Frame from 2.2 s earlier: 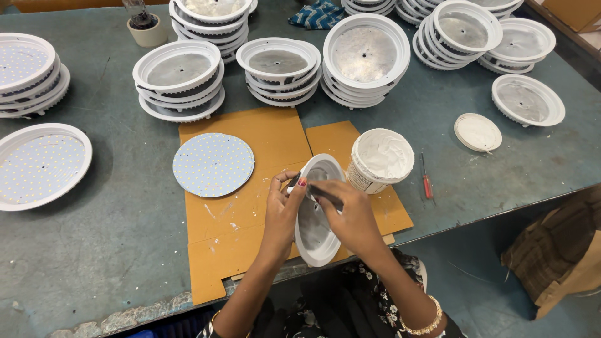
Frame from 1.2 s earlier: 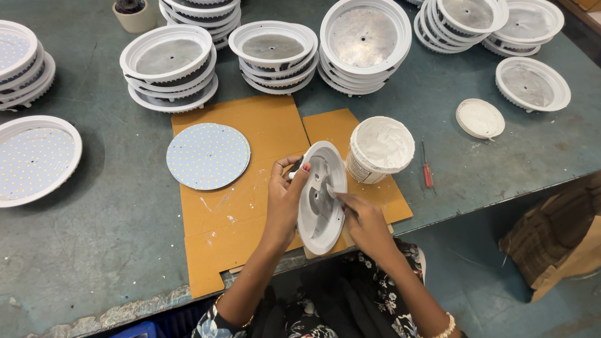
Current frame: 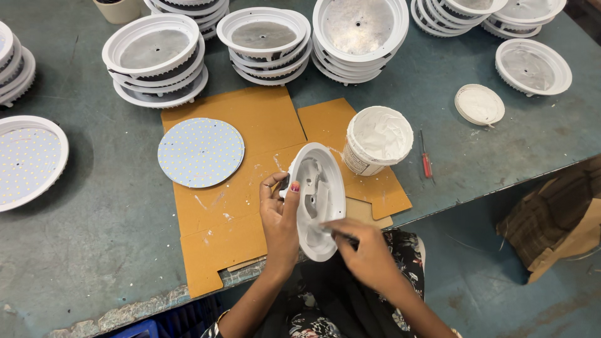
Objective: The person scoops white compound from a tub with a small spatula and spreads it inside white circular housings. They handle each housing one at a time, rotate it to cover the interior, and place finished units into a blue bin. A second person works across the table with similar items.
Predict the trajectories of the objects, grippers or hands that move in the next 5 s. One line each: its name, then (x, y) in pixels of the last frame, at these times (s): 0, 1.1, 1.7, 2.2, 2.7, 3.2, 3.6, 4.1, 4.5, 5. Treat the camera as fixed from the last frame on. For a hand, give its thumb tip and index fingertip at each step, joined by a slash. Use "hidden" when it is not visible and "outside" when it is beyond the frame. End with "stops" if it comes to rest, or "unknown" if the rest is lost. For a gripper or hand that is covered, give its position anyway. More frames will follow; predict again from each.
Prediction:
small gray spatula: (331, 230) (335, 168) (335, 163) (315, 235) (316, 230) (330, 210) (342, 171) (345, 185) (334, 196) (312, 179)
left hand: (296, 187)/(288, 176) (303, 202)/(294, 190) (295, 188)/(291, 178) (287, 176)/(287, 170) (286, 175)/(286, 169) (289, 175)/(288, 170) (293, 181)/(290, 173) (291, 186)/(287, 178) stops
right hand: (339, 236)/(326, 221) (328, 176)/(331, 173) (329, 166)/(328, 155) (334, 235)/(312, 216) (334, 237)/(315, 219) (336, 216)/(323, 202) (348, 182)/(341, 167) (350, 195)/(342, 178) (345, 205)/(338, 186) (320, 190)/(310, 169)

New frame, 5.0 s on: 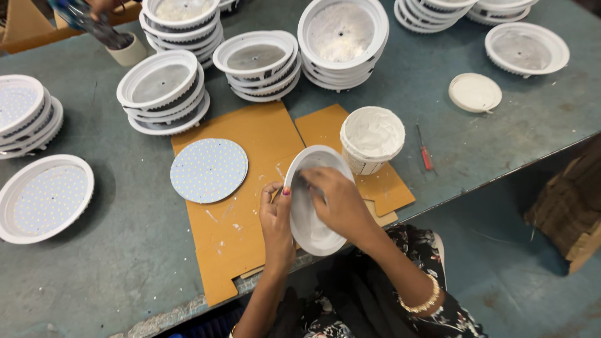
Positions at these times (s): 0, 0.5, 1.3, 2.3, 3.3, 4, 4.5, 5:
white circular housing: (317, 201) (317, 198) (304, 194) (298, 192) stops
small gray spatula: (306, 181) (338, 208) (381, 128) (374, 113) (287, 161) (303, 161) (334, 167) (336, 159)
round LED board with metal back: (208, 170) (208, 170) (208, 170) (204, 165) (287, 183) (294, 185) (298, 183) (307, 186)
left hand: (286, 191)/(286, 185) (282, 185)/(282, 182) (265, 178)/(261, 173) (246, 163)/(205, 142) (243, 181)/(279, 159) (262, 181)/(297, 160) (268, 181)/(299, 168) (307, 201)/(312, 165)
right hand: (315, 191)/(303, 172) (358, 219)/(339, 204) (384, 133)/(381, 123) (378, 115)/(368, 111) (306, 188)/(292, 160) (311, 163)/(296, 147) (331, 175)/(326, 162) (332, 161)/(333, 162)

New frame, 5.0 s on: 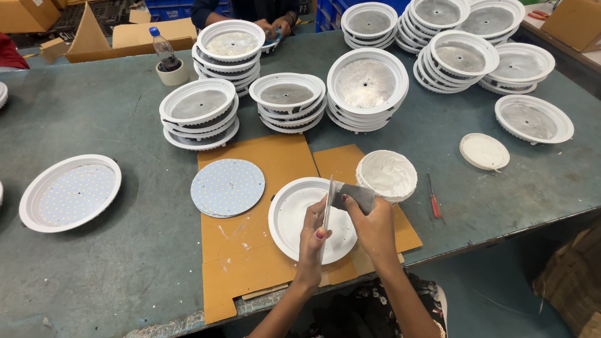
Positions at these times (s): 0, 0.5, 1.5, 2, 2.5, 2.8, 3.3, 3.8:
small gray spatula: (350, 196) (337, 226) (351, 236) (359, 238) (345, 227) (354, 208) (351, 238) (344, 257)
left hand: (322, 232)/(327, 199) (311, 212)/(330, 212) (316, 214)/(331, 199) (330, 221)/(334, 191) (299, 206)/(323, 196) (307, 210)/(331, 200) (299, 207)/(328, 198) (299, 218)/(322, 206)
right hand: (347, 198)/(347, 199) (336, 230)/(330, 214) (346, 235)/(343, 223) (351, 236)/(349, 233) (354, 238)/(343, 221) (359, 215)/(350, 200) (365, 250)/(350, 229) (337, 258)/(334, 243)

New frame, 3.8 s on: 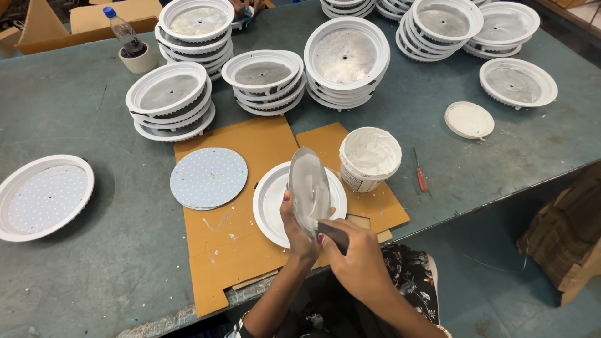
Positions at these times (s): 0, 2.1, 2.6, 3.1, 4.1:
white circular housing: (300, 205) (225, 248) outside outside hidden
small gray spatula: (332, 237) hidden hidden hidden (435, 143)
round LED board with metal back: (309, 195) (219, 249) outside outside hidden
white circular housing: (167, 89) (167, 89) (167, 89) (167, 89) (247, 185)
left hand: (285, 201)/(308, 187) (179, 265)/(180, 256) outside (70, 206)/(4, 212) (241, 219)/(227, 207)

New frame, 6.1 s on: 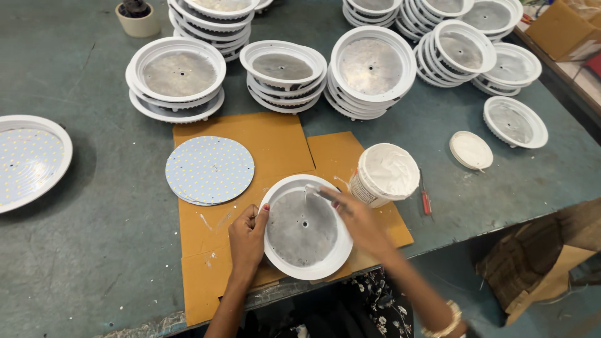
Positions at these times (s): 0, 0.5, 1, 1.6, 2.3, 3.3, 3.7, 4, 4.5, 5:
small gray spatula: (321, 193) (318, 222) (399, 163) (395, 163) (371, 168) (350, 210) (347, 207) (332, 235) (341, 248) (354, 260)
white circular housing: (305, 226) (304, 227) (311, 228) (310, 226) (308, 228) (323, 235) (337, 238) (337, 232) (333, 227) (342, 233)
left hand: (266, 206)/(261, 229) (263, 208)/(257, 231) (269, 207)/(258, 226) (269, 205)/(260, 225) (267, 207)/(257, 226) (293, 219)/(291, 223) (317, 219)/(312, 196) (315, 203)/(314, 192) (307, 191)/(305, 209) (323, 211)/(320, 193)
right hand: (336, 209)/(324, 187) (338, 250)/(318, 225) (401, 170)/(392, 159) (398, 168)/(389, 164) (378, 171)/(365, 163) (347, 208)/(348, 209) (342, 210)/(339, 200) (334, 243)/(322, 223) (365, 259)/(342, 244) (355, 265)/(346, 248)

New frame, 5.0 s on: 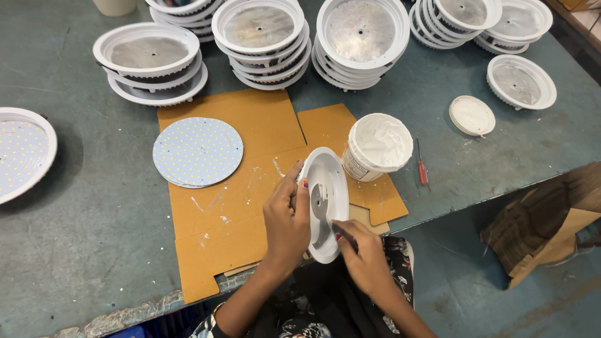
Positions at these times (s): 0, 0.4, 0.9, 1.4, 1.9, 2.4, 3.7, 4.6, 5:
small gray spatula: (341, 232) (330, 229) (331, 200) (342, 210) (330, 181) (344, 196) (336, 183) (343, 197) (336, 198)
white circular housing: (322, 205) (316, 205) (312, 203) (316, 203) (317, 205) (316, 204) (309, 203) (298, 202) (291, 204)
left hand: (304, 184)/(302, 167) (302, 196)/(306, 195) (286, 183)/(287, 167) (291, 189)/(293, 173) (293, 192)/(297, 184) (290, 191)/(293, 184) (274, 191)/(277, 176) (253, 184)/(252, 188) (237, 165)/(180, 130)
right hand: (342, 236)/(334, 220) (328, 226)/(322, 219) (342, 207)/(323, 193) (335, 213)/(329, 202) (329, 187)/(319, 174) (336, 202)/(328, 191) (336, 185)/(330, 174) (339, 201)/(332, 190) (338, 195)/(330, 186)

